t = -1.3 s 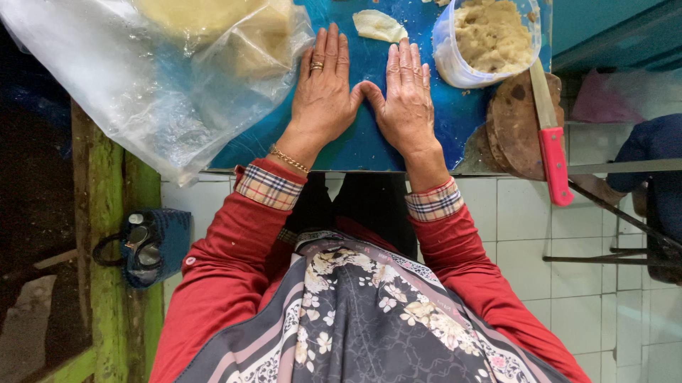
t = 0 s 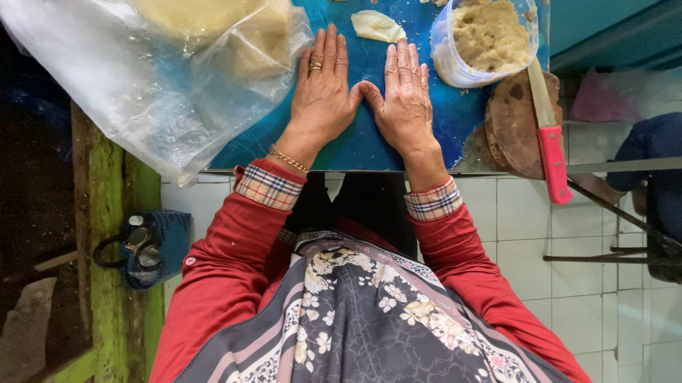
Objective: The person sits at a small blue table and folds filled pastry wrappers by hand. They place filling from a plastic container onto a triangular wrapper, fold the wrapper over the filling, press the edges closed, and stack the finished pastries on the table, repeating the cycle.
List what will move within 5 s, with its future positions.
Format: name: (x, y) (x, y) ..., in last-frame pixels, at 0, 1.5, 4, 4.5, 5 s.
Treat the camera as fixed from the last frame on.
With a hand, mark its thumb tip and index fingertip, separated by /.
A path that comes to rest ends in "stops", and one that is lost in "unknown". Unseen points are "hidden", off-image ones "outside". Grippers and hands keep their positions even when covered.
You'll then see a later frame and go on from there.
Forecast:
pale triangular pastry wrapper: (378, 26) (378, 25) (370, 53) stops
left hand: (363, 85)/(338, 37) outside unknown

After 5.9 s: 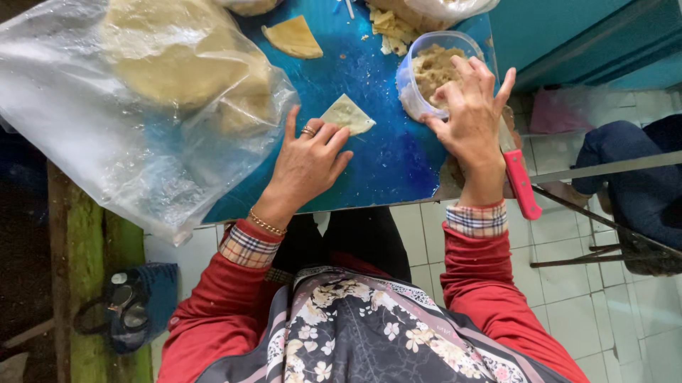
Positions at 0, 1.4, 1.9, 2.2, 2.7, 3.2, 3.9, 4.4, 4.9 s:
small cream plastic spoon: hidden outside outside outside hidden hidden (357, 116) stops
left hand: (349, 156)/(345, 138) (343, 168)/(342, 143) (343, 165)/(342, 142) (343, 167)/(342, 143) (342, 167)/(342, 146) (341, 163)/(341, 144) (330, 146)/(329, 132) (335, 141)/(341, 125) (334, 144)/(340, 123)
right hand: (425, 118)/(437, 99) (454, 136)/(458, 113) (446, 122)/(443, 117) outside outside unknown

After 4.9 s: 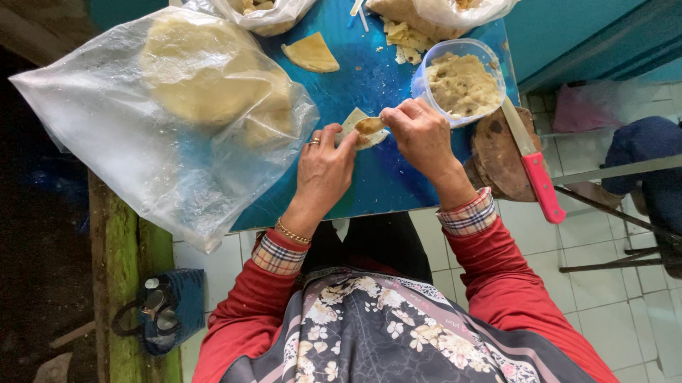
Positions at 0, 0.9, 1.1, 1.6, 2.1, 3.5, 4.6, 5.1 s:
pale triangular pastry wrapper: (361, 129) (361, 131) (359, 130) (358, 128) (359, 127) (360, 125) (359, 122) (354, 113)
left hand: (352, 153)/(357, 132) (341, 145)/(335, 140) (342, 140)/(334, 135) (340, 134)/(330, 128) (354, 136)/(348, 126) (358, 136)/(354, 135) (354, 126)/(354, 125) (345, 128)/(350, 109)
right hand: (388, 118)/(385, 114) (419, 37)/(419, 46) (382, 126)/(391, 124) (378, 129)/(387, 127) (369, 140)/(371, 123) (362, 135)/(367, 129) (370, 132)/(362, 118) (363, 121)/(358, 101)

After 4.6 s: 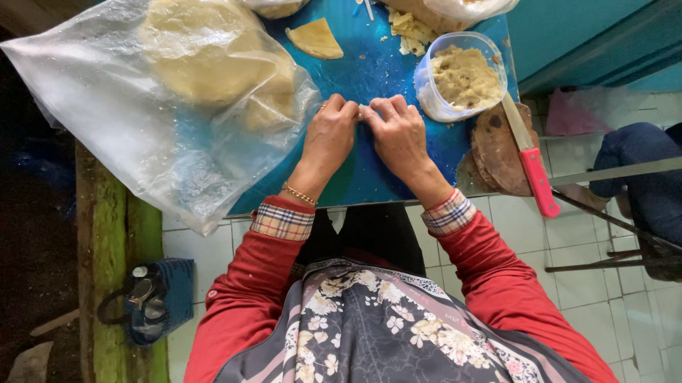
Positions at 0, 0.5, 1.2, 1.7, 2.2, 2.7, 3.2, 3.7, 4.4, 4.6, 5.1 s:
pale triangular pastry wrapper: hidden hidden (309, 36) (313, 35) (316, 34) (310, 33) (319, 19) (353, 52) (399, 87) (360, 126) (367, 121)
small torn wrapper piece: hidden hidden hidden hidden hidden hidden hidden hidden (321, 137) (325, 133) (374, 136)
left hand: (355, 116)/(355, 115) (345, 118)/(351, 98) (345, 124)/(349, 111) (345, 117)/(350, 103) (346, 115)/(352, 103) (347, 114)/(352, 104) (347, 112)/(352, 99) (346, 87)/(344, 78) (318, 137)/(319, 141) (317, 135)/(318, 138) (365, 144)/(358, 144)
right hand: (371, 123)/(364, 108) (364, 112)/(360, 91) (319, 42)/(323, 39) (320, 32)/(322, 28) (317, 26)/(320, 20) (315, 23)/(316, 19) (319, 6)/(321, 6) (359, 45)/(361, 44) (400, 88)/(399, 86) (367, 143)/(368, 130) (388, 135)/(386, 131)

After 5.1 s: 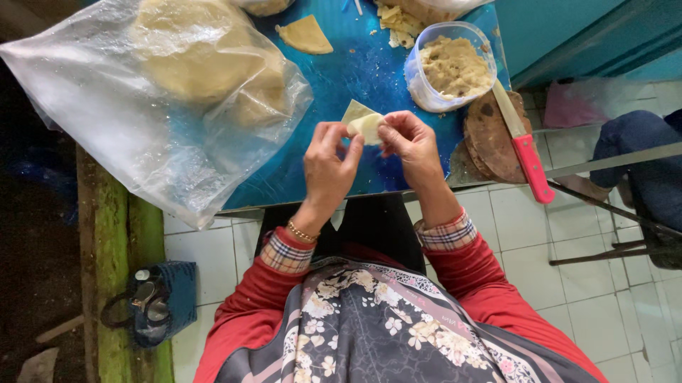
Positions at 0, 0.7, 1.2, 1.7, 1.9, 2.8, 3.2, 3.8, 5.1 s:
pale triangular pastry wrapper: (359, 114) (360, 123) (360, 127) stops
left hand: (358, 137)/(351, 137) (350, 144)/(343, 134) (337, 135)/(338, 135) (345, 142)/(350, 136) stops
right hand: (381, 128)/(379, 124) (371, 130)/(369, 122) (375, 129)/(382, 119) (412, 106)/(417, 90) (429, 104)/(442, 94) (383, 134)/(353, 115) (381, 119)/(359, 100) (387, 116)/(371, 95) unknown

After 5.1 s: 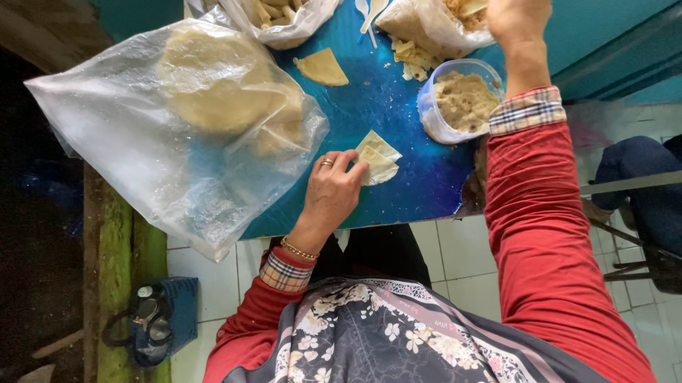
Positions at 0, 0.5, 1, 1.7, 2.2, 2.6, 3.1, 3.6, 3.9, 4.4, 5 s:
small cream plastic spoon: hidden (465, 30) (384, 160) (384, 161) (458, 44) hidden hidden hidden hidden hidden hidden
left hand: (357, 175)/(363, 166) (354, 169)/(360, 160) (359, 174)/(371, 160) (361, 182)/(373, 169) (360, 178)/(365, 169) (355, 175)/(357, 167) (356, 179)/(350, 175) (363, 173)/(356, 170) (369, 178)/(365, 164) (367, 173)/(367, 171) (363, 160)/(360, 157)

